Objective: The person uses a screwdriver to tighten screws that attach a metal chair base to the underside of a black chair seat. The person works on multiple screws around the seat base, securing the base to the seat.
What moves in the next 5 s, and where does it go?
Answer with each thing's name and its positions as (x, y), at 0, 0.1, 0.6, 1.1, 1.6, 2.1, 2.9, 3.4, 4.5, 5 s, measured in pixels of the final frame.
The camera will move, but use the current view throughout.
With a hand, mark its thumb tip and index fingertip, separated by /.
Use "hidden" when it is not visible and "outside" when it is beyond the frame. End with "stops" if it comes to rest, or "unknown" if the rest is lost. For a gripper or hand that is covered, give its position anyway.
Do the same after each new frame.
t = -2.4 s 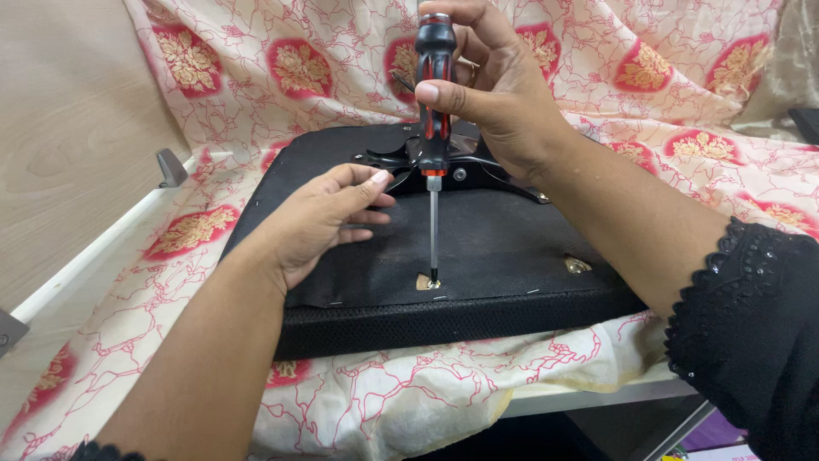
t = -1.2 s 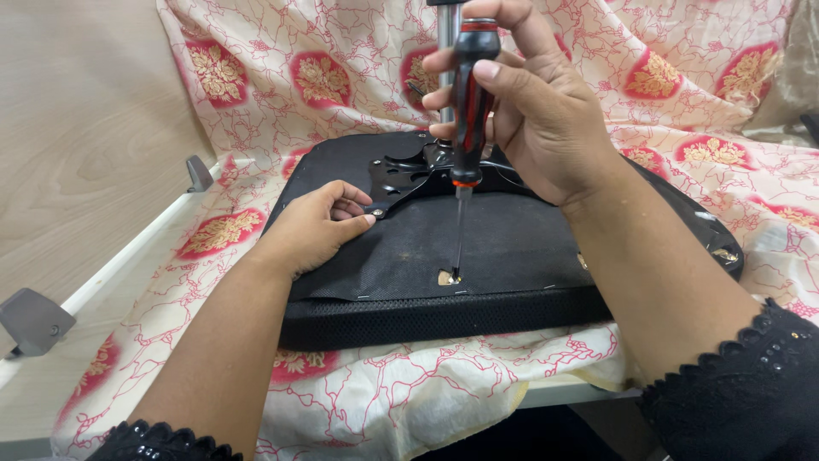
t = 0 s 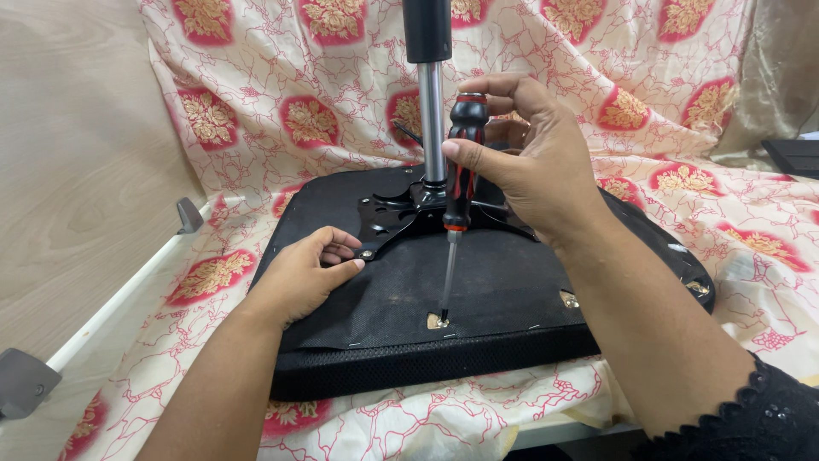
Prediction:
black and red screwdriver: (459, 199) (459, 200) (474, 205) (478, 211) (489, 207) (461, 205) (471, 207) (454, 204) (487, 208) (472, 206)
right hand: (445, 152)/(463, 93) (454, 150)/(465, 96) (473, 133)/(500, 97) (477, 113)/(487, 104) (489, 123)/(517, 124) (466, 124)/(477, 86) (459, 133)/(505, 94) (462, 139)/(468, 85) (502, 131)/(505, 126) (482, 144)/(473, 133)

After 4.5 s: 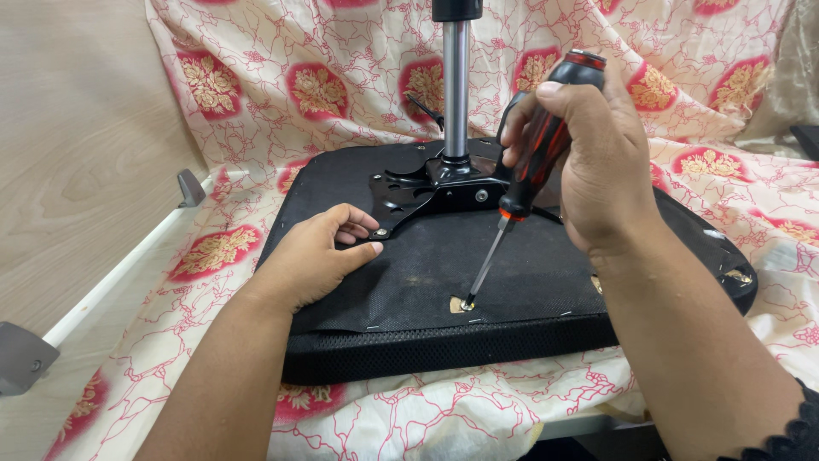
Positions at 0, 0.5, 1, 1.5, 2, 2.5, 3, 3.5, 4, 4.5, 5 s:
black and red screwdriver: (526, 183) (515, 178) (509, 175) (497, 174) (493, 171) (496, 173) (500, 176) (510, 175) (508, 177) (531, 181) (521, 181)
right hand: (552, 93)/(553, 88) (533, 105)/(521, 93) (542, 79)/(523, 83) (508, 91)/(527, 36) (511, 118)/(524, 35) (496, 108)/(523, 34) (494, 104)/(522, 37) (529, 100)/(543, 35) (531, 111)/(524, 51) (562, 94)/(565, 74) (527, 59)/(525, 69)

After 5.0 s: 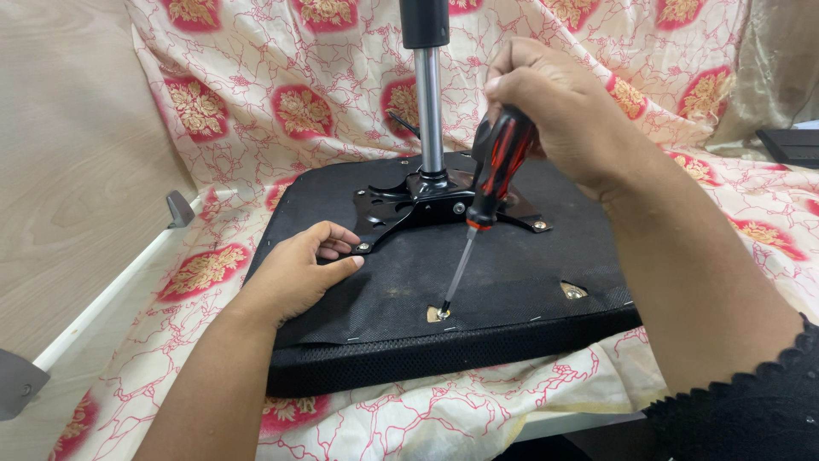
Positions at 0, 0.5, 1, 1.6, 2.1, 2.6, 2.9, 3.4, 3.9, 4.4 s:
black and red screwdriver: (490, 195) (464, 191) (471, 192) (473, 192) (473, 193) (458, 188) (459, 188) (469, 190) (457, 189) (445, 184)
right hand: (487, 83)/(488, 92) (457, 116)/(449, 79) (447, 109)/(489, 80) (460, 77)/(476, 79) (491, 62)/(482, 70) (450, 107)/(446, 92) (471, 106)/(460, 68) (472, 113)/(466, 102) (481, 83)/(439, 86) (466, 102)/(448, 53)

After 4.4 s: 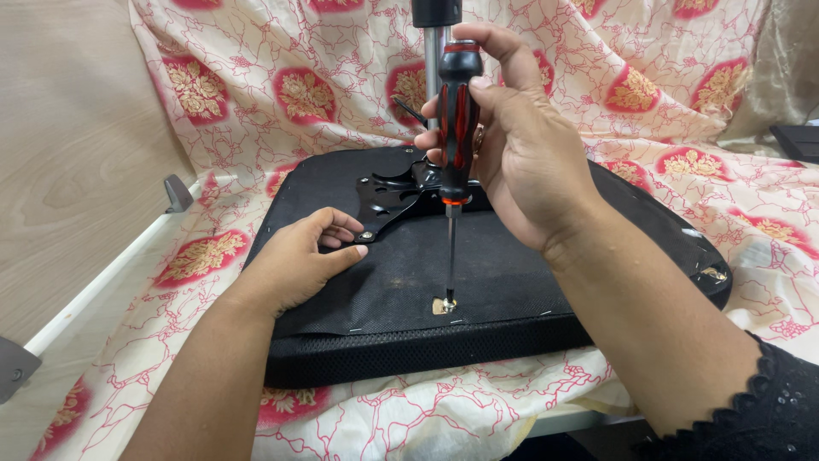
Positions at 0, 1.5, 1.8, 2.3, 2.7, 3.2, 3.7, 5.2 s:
black and red screwdriver: (456, 170) (468, 169) (477, 169) (487, 171) (465, 167) (462, 170) (474, 172) (451, 167)
right hand: (482, 83)/(465, 31) (477, 78)/(477, 40) (474, 109)/(483, 42) (493, 89)/(485, 92) (490, 84)/(453, 90) (458, 110)/(439, 104) (459, 104)/(461, 116) (465, 113)/(443, 133)

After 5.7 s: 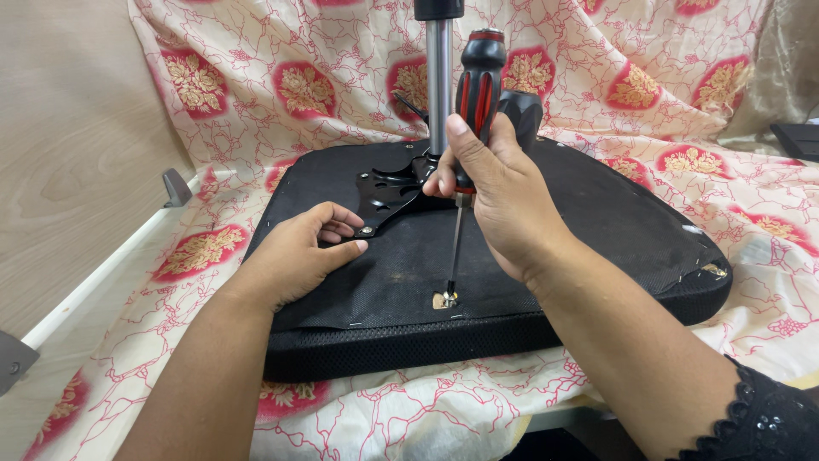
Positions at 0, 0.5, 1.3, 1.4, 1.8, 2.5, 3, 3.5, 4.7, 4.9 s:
black and red screwdriver: (468, 161) (447, 162) (439, 164) (445, 161) (483, 160) (453, 158) (443, 158) (467, 153) (466, 165) (462, 159)
small silver screw: (450, 297) (449, 297) (450, 297) (449, 297) (449, 296) (447, 293) (448, 291) (459, 280) stops
right hand: (459, 119)/(444, 132) (465, 124)/(432, 129) (437, 143)/(425, 124) (450, 132)/(435, 127) (476, 117)/(465, 119) (435, 138)/(455, 21) (407, 80)/(424, 69) (482, 110)/(469, 114) (439, 87)/(444, 80) (476, 104)/(466, 105)

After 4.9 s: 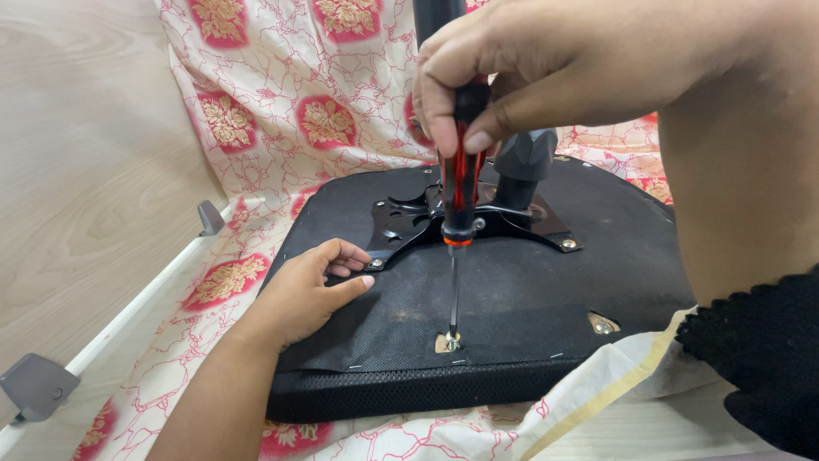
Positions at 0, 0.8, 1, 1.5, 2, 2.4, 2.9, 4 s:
black and red screwdriver: (459, 210) (462, 205) (465, 204) (476, 208) (453, 208) (440, 213) (444, 216) (454, 209)
right hand: (472, 154)/(461, 156) (454, 137)/(433, 121) (462, 130)/(454, 116) (432, 130)/(438, 122) (407, 137)/(430, 109) (398, 109)/(376, 101) (395, 121)/(368, 105) (390, 91)/(378, 100)

